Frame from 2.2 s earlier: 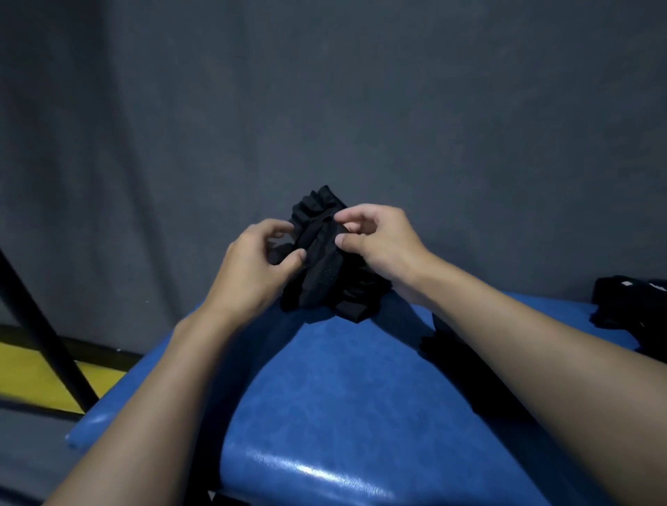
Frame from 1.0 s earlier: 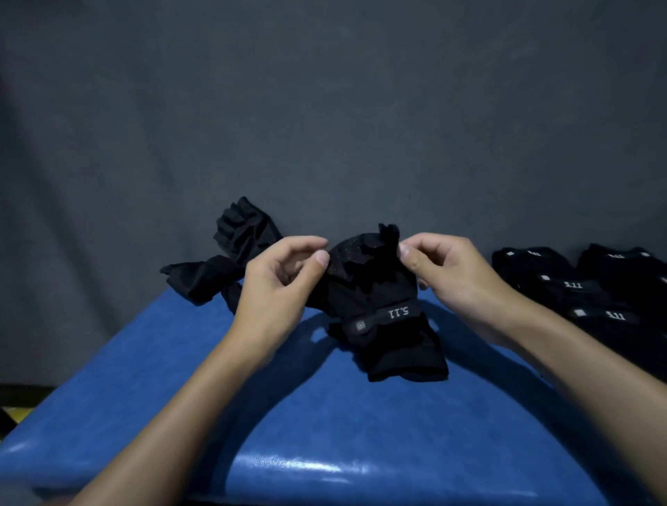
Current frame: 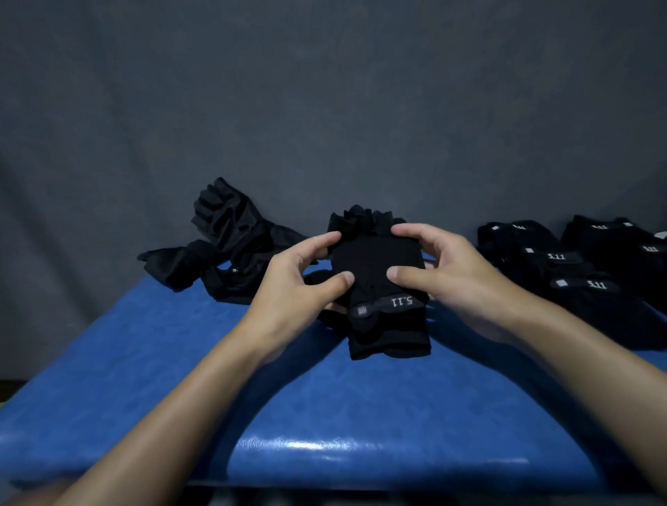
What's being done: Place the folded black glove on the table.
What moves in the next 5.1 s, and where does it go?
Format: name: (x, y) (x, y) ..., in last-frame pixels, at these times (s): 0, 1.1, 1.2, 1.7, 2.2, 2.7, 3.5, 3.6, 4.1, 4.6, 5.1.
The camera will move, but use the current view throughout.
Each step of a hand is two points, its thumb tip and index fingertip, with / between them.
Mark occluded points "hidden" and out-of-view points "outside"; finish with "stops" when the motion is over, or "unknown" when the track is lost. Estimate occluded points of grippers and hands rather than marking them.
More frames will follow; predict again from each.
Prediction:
black fingerless glove: (376, 271) (380, 299) (379, 298) (377, 296) (383, 297) (378, 295) (378, 302) stops
left hand: (348, 275)/(340, 232) (355, 304)/(353, 280) (345, 292)/(352, 281) (324, 297)/(329, 292) (349, 279)/(355, 271) (364, 301)/(350, 274) (373, 308)/(359, 275) (372, 313)/(360, 279) (373, 318)/(365, 281) (371, 321)/(356, 281) (361, 302)/(363, 275)
right hand: (385, 273)/(385, 228) (381, 304)/(385, 288) (385, 296)/(389, 276) (403, 322)/(395, 299) (404, 286)/(401, 277) (397, 284)/(396, 277) (385, 310)/(381, 294) (386, 316)/(381, 295) (385, 318)/(376, 289) (387, 320)/(386, 284) (389, 305)/(379, 280)

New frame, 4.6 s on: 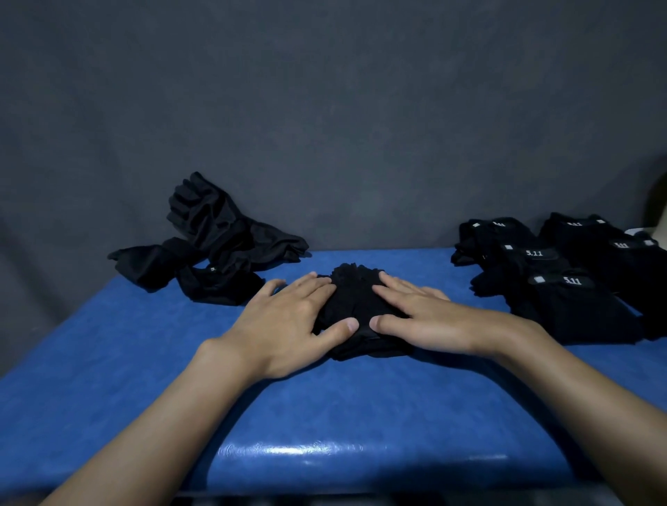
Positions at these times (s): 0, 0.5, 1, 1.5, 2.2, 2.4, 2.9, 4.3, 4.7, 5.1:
black fingerless glove: (357, 300) (361, 298) (361, 299) (367, 310) (360, 295) (355, 294) (354, 293) (536, 390) (593, 378) (581, 363)
black fingerless glove: (367, 345) (367, 345) (369, 345) (369, 318) (358, 307) (353, 305) (350, 305) (587, 430) (659, 415) (640, 396)
left hand: (353, 320)/(338, 279) (343, 301)/(346, 273) (335, 354)/(350, 313) (339, 334)/(347, 305) (327, 291)/(320, 307) (324, 288)/(316, 298) (322, 287)/(313, 271) (558, 464)/(537, 370) (627, 434)/(607, 353) (613, 412)/(584, 337)
right hand: (369, 318)/(368, 281) (371, 304)/(362, 278) (401, 351)/(377, 321) (395, 311)/(380, 307) (381, 295)/(375, 279) (374, 288)/(369, 276) (369, 290)/(377, 249) (610, 459)/(581, 350) outside/(661, 337) outside/(650, 330)

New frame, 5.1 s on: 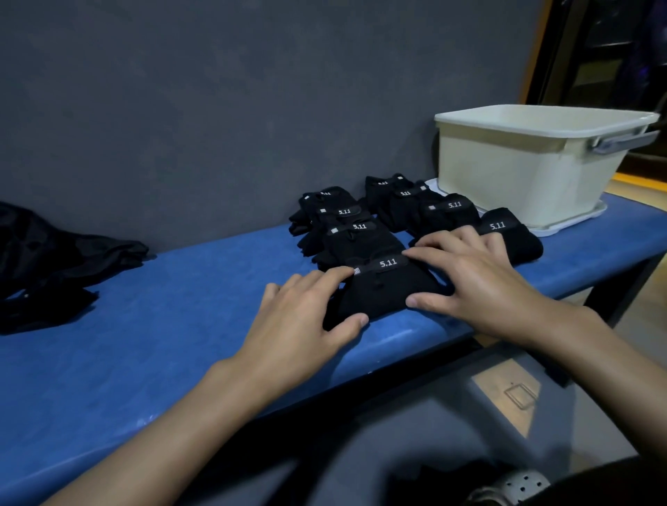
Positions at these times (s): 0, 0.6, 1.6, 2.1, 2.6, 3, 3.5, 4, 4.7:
black fingerless glove: (380, 288) (366, 289) stops
black fingerless glove: (47, 311) (47, 311) (61, 298) (62, 278) (110, 267) (137, 269) (153, 273) (129, 268) (122, 264)
left hand: (366, 313)/(353, 266) (345, 295)/(333, 258) (40, 296)/(44, 282) (41, 296)/(38, 273) (82, 261)/(77, 264) (94, 252)/(104, 235) (95, 242)/(95, 240) (103, 232)/(104, 220) (65, 229)/(87, 222)
right hand: (402, 300)/(397, 250) (378, 287)/(376, 230) (56, 296)/(48, 263) (47, 255)/(48, 262) (105, 222)/(120, 215) (108, 273)/(111, 245) (141, 235)/(142, 246) (110, 245)/(99, 241) (141, 237)/(127, 219)

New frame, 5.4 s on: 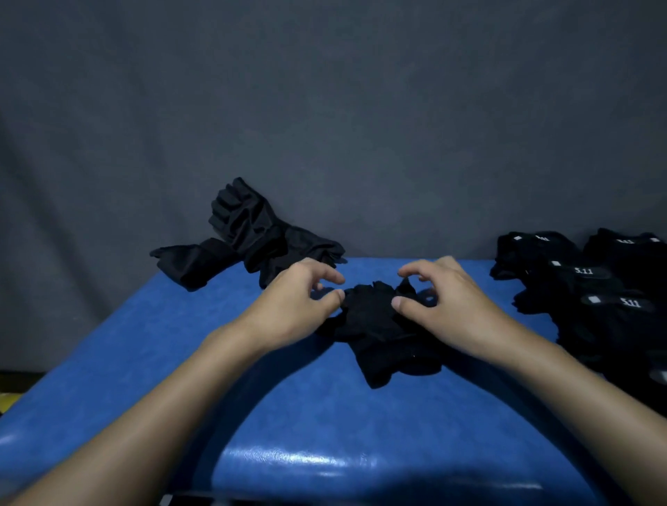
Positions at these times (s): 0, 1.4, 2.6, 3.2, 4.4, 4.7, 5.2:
black fingerless glove: (384, 329) (388, 327) (398, 361) stops
black fingerless glove: (302, 250) (302, 250) (302, 250) (328, 230) (367, 270) (374, 267) (388, 289)
left hand: (342, 289)/(345, 279) (381, 333)/(366, 287) (327, 285)/(316, 279) (317, 245)/(318, 217) (329, 226)/(322, 194) (324, 239)/(345, 235) (351, 269)/(357, 236)
right hand: (389, 300)/(394, 278) (394, 336)/(393, 286) (359, 323)/(355, 290) (368, 292)/(363, 261) (392, 262)/(383, 222) (399, 265)/(387, 219) (402, 283)/(404, 247)

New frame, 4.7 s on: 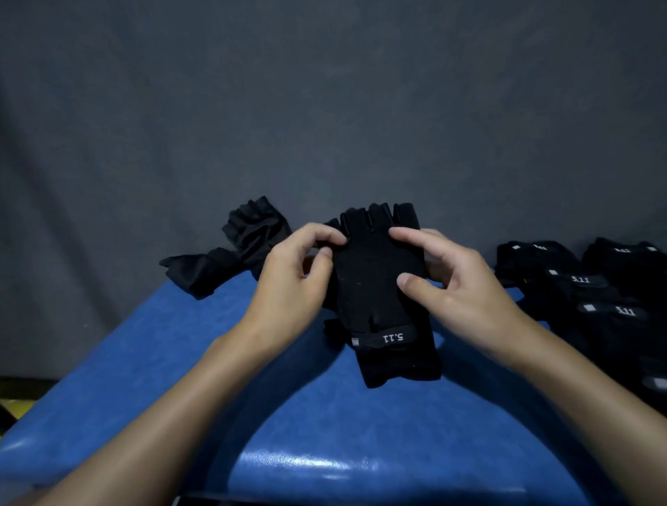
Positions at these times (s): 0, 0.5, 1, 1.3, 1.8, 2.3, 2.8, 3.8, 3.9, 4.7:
black fingerless glove: (375, 276) (389, 298) (386, 322) (389, 317) (385, 321) (384, 317) (389, 321) (381, 321) (380, 317) (390, 322)
left hand: (327, 250)/(347, 246) (353, 279)/(358, 247) (359, 299)/(361, 281) (363, 303)/(364, 275) (338, 313)/(342, 301) (327, 313)/(335, 306) (354, 300)/(358, 283) (340, 311)/(342, 310) (341, 323)/(342, 316) (376, 335)/(363, 291)
right hand: (399, 275)/(386, 231) (402, 292)/(403, 257) (398, 311)/(399, 291) (405, 307)/(407, 294) (407, 343)/(396, 313) (418, 359)/(405, 340) (420, 299)/(410, 287) (386, 316)/(376, 309) (383, 337)/(371, 325) (405, 321)/(397, 307)

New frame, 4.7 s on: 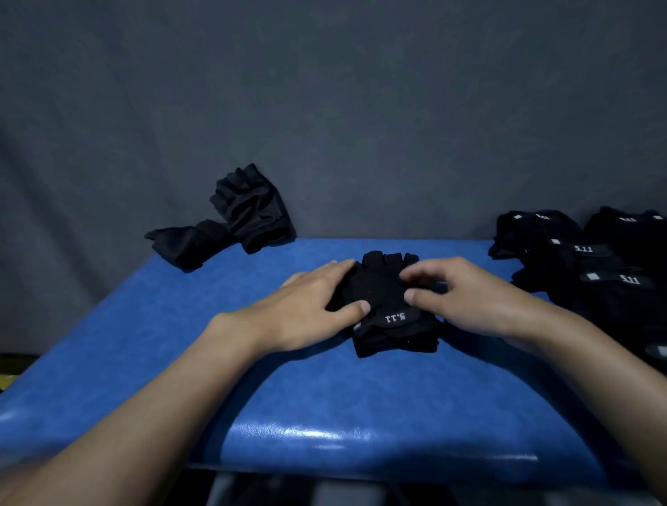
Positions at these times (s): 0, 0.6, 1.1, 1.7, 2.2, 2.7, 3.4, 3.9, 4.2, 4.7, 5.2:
black fingerless glove: (394, 340) (394, 340) (387, 338) (398, 296) (386, 284) (384, 278) (382, 282) (407, 277) (424, 251) (446, 238) (440, 237)
black fingerless glove: (386, 293) (381, 293) (382, 289) (399, 291) (386, 274) (384, 269) (382, 274) (408, 269) (424, 244) (446, 232) (441, 231)
left hand: (370, 306)/(358, 262) (327, 281)/(340, 250) (363, 351)/(376, 295) (364, 299)/(360, 306) (360, 266)/(329, 297) (357, 258)/(349, 251) (362, 272)/(359, 254) (389, 291)/(373, 252) (409, 256)/(393, 230) (429, 238)/(414, 216) (373, 252)/(362, 248)
right hand: (400, 292)/(393, 278) (408, 345)/(400, 315) (415, 334)/(404, 327) (411, 325)/(393, 285) (402, 277)/(402, 270) (406, 262)/(417, 268) (394, 285)/(406, 256) (412, 301)/(448, 282) (424, 302)/(461, 283) (425, 303)/(459, 286) (418, 302)/(431, 289)

